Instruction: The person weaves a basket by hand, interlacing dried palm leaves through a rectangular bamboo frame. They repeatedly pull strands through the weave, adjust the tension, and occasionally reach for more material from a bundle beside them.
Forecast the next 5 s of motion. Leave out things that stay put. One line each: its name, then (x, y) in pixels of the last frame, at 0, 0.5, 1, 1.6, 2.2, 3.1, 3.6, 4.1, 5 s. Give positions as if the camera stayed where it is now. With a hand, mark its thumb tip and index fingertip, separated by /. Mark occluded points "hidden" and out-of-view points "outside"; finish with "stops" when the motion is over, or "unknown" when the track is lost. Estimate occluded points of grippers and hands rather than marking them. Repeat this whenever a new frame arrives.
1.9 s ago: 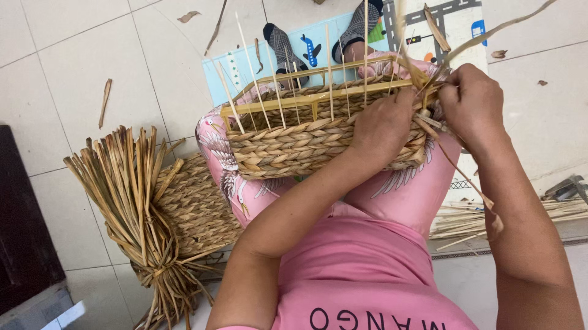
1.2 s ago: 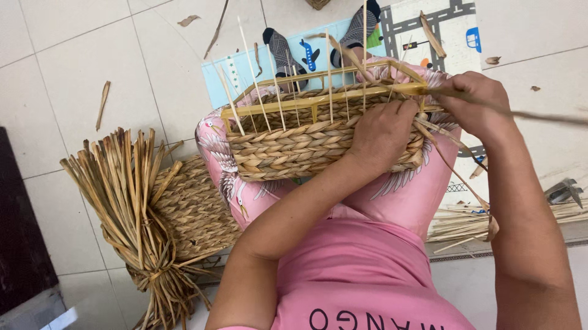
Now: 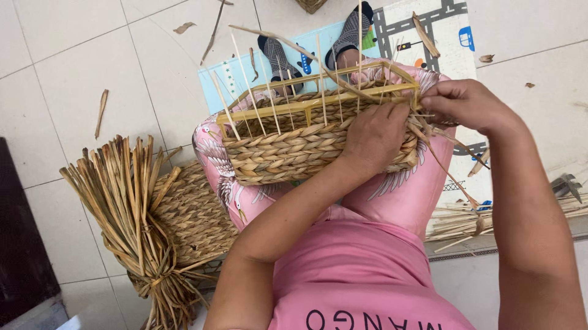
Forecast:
long dried palm leaf strand: (354, 90) (495, 95) (432, 105) (372, 166) (382, 194) stops
long dried palm leaf strand: (446, 170) (446, 170) (446, 170) (446, 170) (493, 101) (434, 67) (433, 68) (431, 78) (416, 124)
left hand: (403, 119)/(404, 111) (404, 112)/(404, 107) (407, 108)/(409, 96) (402, 109)/(406, 100) (398, 112)/(407, 102) (407, 94)/(406, 92) (414, 107)/(417, 95) (428, 110)/(425, 102) (221, 119)/(216, 115)
right hand: (429, 101)/(426, 105) (574, 84)/(562, 80) (435, 110)/(438, 100) (391, 173)/(391, 152) (442, 99)/(442, 94) (424, 94)/(413, 96) (421, 103)/(425, 75) (421, 102)/(422, 97) (430, 100)/(424, 98)

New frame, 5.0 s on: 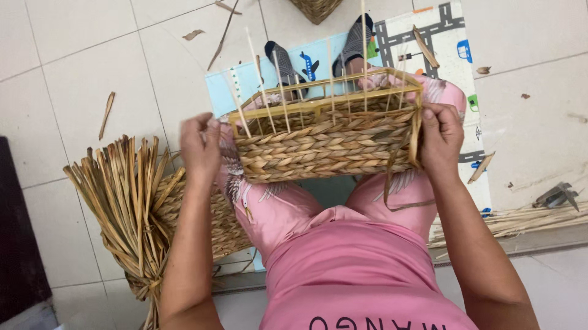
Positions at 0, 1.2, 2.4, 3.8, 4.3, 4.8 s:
rectangular woven basket with bamboo frame: (328, 130) (304, 145) (330, 142) (319, 157) stops
tied bundle of dried palm leaves: (133, 229) (133, 229) (133, 229) (154, 230) (135, 242) (105, 260)
left hand: (225, 123)/(220, 119) (381, 205)/(358, 169) (293, 195)/(257, 169) (184, 275)/(171, 279) unknown
right hand: (427, 111)/(421, 109) (396, 147)/(401, 109) (400, 101)/(387, 88) (279, 234)/(265, 224) (271, 236)/(259, 226) (264, 232)/(252, 223)

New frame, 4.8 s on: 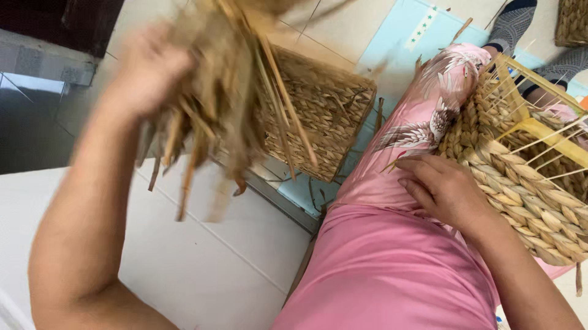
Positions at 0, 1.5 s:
tied bundle of dried palm leaves: (225, 78) (310, 107)
left hand: (192, 75)/(193, 57) (311, 166)/(310, 159)
right hand: (405, 183)/(401, 167) (318, 158)/(326, 146)

